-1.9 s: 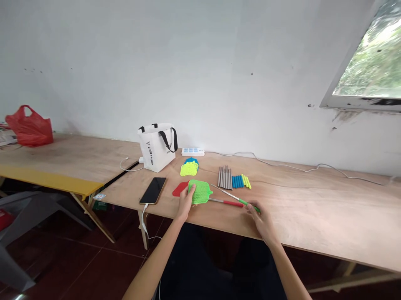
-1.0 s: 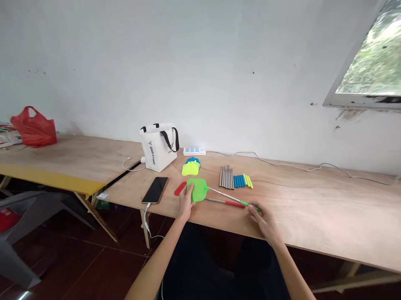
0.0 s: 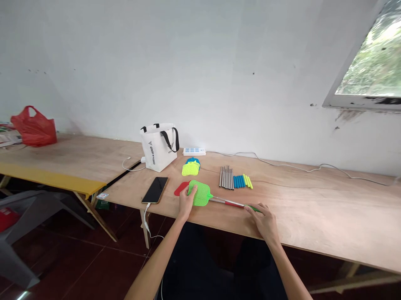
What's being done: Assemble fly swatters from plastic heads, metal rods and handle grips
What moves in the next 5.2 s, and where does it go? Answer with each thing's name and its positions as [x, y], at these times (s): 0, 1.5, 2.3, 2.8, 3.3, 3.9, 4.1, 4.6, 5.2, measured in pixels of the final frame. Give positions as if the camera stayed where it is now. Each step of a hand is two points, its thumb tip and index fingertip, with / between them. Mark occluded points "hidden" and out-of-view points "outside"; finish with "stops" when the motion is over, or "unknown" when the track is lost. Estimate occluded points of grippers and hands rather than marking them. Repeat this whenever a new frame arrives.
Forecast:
green fly swatter head: [200, 193] [217, 203] stops
metal rod with green grip: [239, 204] [258, 223] [259, 219] stops
red fly swatter head: [182, 189] [182, 189] [187, 190] [189, 190] [200, 189] stops
metal rod with red grip: [227, 203] [227, 203] [227, 195] [237, 198] [244, 194] [241, 199] stops
left hand: [198, 186]/[198, 190] [218, 207]/[217, 195] [188, 195]/[181, 187] [189, 195]/[181, 185] [196, 183]/[197, 186] stops
right hand: [248, 206]/[246, 206] [240, 215]/[233, 214] [239, 210]/[236, 211] [251, 205]/[247, 203] [264, 202]/[261, 200] [262, 203]/[258, 201] [263, 203]/[259, 201] [265, 205]/[260, 203] [261, 205]/[258, 204]

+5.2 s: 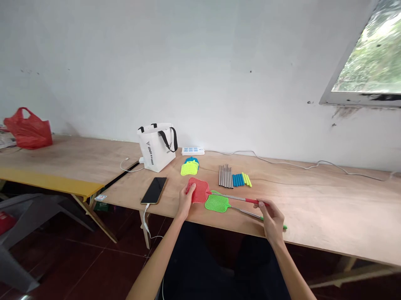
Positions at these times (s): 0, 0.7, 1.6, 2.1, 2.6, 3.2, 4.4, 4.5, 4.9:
red fly swatter head: [199, 191] [208, 194] [216, 198] [221, 201] [220, 202] [219, 196] [207, 190] [209, 190] [210, 192]
metal rod with red grip: [241, 198] [252, 204] [270, 210] [267, 209] [265, 208] [264, 209] [242, 196] [245, 197] [239, 196]
left hand: [196, 184]/[197, 185] [209, 193]/[207, 192] unknown
right hand: [260, 203]/[257, 202] [248, 206]/[247, 202] [245, 206]/[242, 207] [244, 205]/[240, 208] [242, 205]/[241, 212] [240, 203]/[237, 206] [253, 201]/[252, 201] [258, 203]/[256, 203] [270, 212]/[269, 212]

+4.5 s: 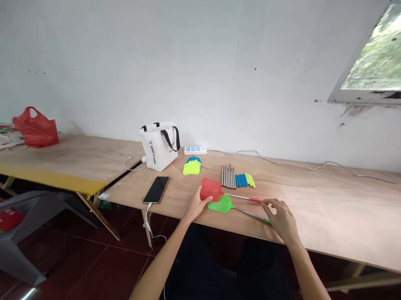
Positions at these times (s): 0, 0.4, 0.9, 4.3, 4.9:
green fly swatter head: [221, 204] [221, 204] [208, 201] [212, 198] [212, 198]
metal rod with green grip: [260, 218] [262, 214] [242, 204] [245, 199] [245, 199]
left hand: [213, 196]/[208, 189] [214, 200]/[205, 184] [204, 195]/[203, 188] [205, 196]/[203, 184] unknown
right hand: [262, 205]/[260, 204] [274, 214]/[274, 214] [260, 208]/[255, 200] [248, 210]/[246, 201] unknown

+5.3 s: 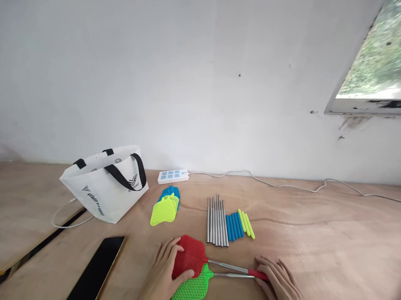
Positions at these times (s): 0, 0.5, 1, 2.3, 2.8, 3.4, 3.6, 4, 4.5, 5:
red fly swatter head: [189, 257] [186, 241] [188, 230] [132, 243] [174, 237] [86, 245] [82, 255] [182, 247] [119, 241] [131, 247]
metal rod with red grip: [243, 270] [244, 265] [245, 287] [214, 284] outside [212, 274] [210, 283] outside [226, 275] [231, 284]
left hand: [188, 269]/[184, 254] [185, 256]/[184, 236] [198, 272]/[209, 254] [162, 255]/[174, 257] [202, 270]/[212, 269] [121, 245]/[132, 246] [127, 253]/[143, 257] [222, 278]/[233, 278] [156, 245]/[169, 248] [174, 254]/[187, 253]
right hand: [258, 280]/[256, 270] [254, 267]/[247, 258] [255, 287]/[239, 269] [240, 281]/[242, 292] [218, 291]/[213, 289] [269, 271]/[277, 286] [264, 281]/[271, 294] [229, 290]/[222, 290] [270, 270]/[276, 283] [265, 275]/[271, 288]

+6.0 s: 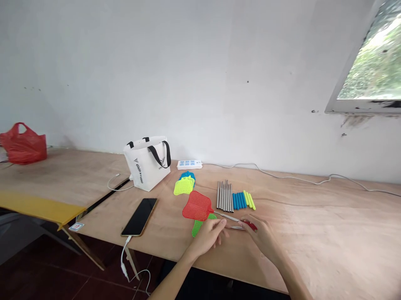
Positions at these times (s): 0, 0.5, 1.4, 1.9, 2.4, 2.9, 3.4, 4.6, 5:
green fly swatter head: [199, 227] [199, 227] [199, 227] [199, 227] [199, 227] [205, 245] [207, 205] [153, 193] [141, 192]
metal rod with green grip: [239, 228] [239, 228] [239, 228] [239, 228] [239, 228] [250, 236] [262, 243] [243, 222] [222, 219]
red fly swatter head: [197, 206] [203, 211] stops
left hand: [227, 218]/[231, 229] [223, 229]/[226, 226] [236, 214]/[233, 194] unknown
right hand: [240, 220]/[239, 225] [251, 218]/[245, 214] [237, 212]/[232, 195] [235, 201]/[231, 189] [236, 207]/[229, 203] [237, 237]/[234, 240] [237, 226]/[236, 228] [253, 214]/[254, 225] [254, 224]/[257, 236]

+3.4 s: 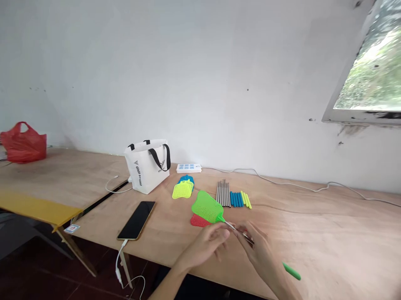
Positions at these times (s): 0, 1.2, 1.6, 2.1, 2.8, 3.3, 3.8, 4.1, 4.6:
green fly swatter head: [207, 208] [156, 194] [144, 193] [194, 206] [151, 192] [150, 196] [152, 199] [186, 209] [183, 202]
metal rod with green grip: [260, 247] [242, 226] [221, 222] [228, 234] [228, 213] [226, 217] [226, 218] [223, 232] [217, 228]
left hand: [231, 230]/[236, 231] [185, 197]/[190, 203] [174, 193]/[178, 199] [221, 220]/[231, 228] [177, 194]/[184, 202] [173, 195]/[182, 198] [186, 200]/[197, 204] [214, 216]/[225, 224] [209, 211]/[219, 218]
right hand: [236, 231]/[235, 233] [252, 220]/[253, 230] [253, 230]/[255, 242] [225, 231]/[220, 238] [266, 224]/[264, 227] [260, 226]/[261, 236] [252, 224]/[254, 236] [222, 229]/[217, 232] [220, 231]/[213, 228]

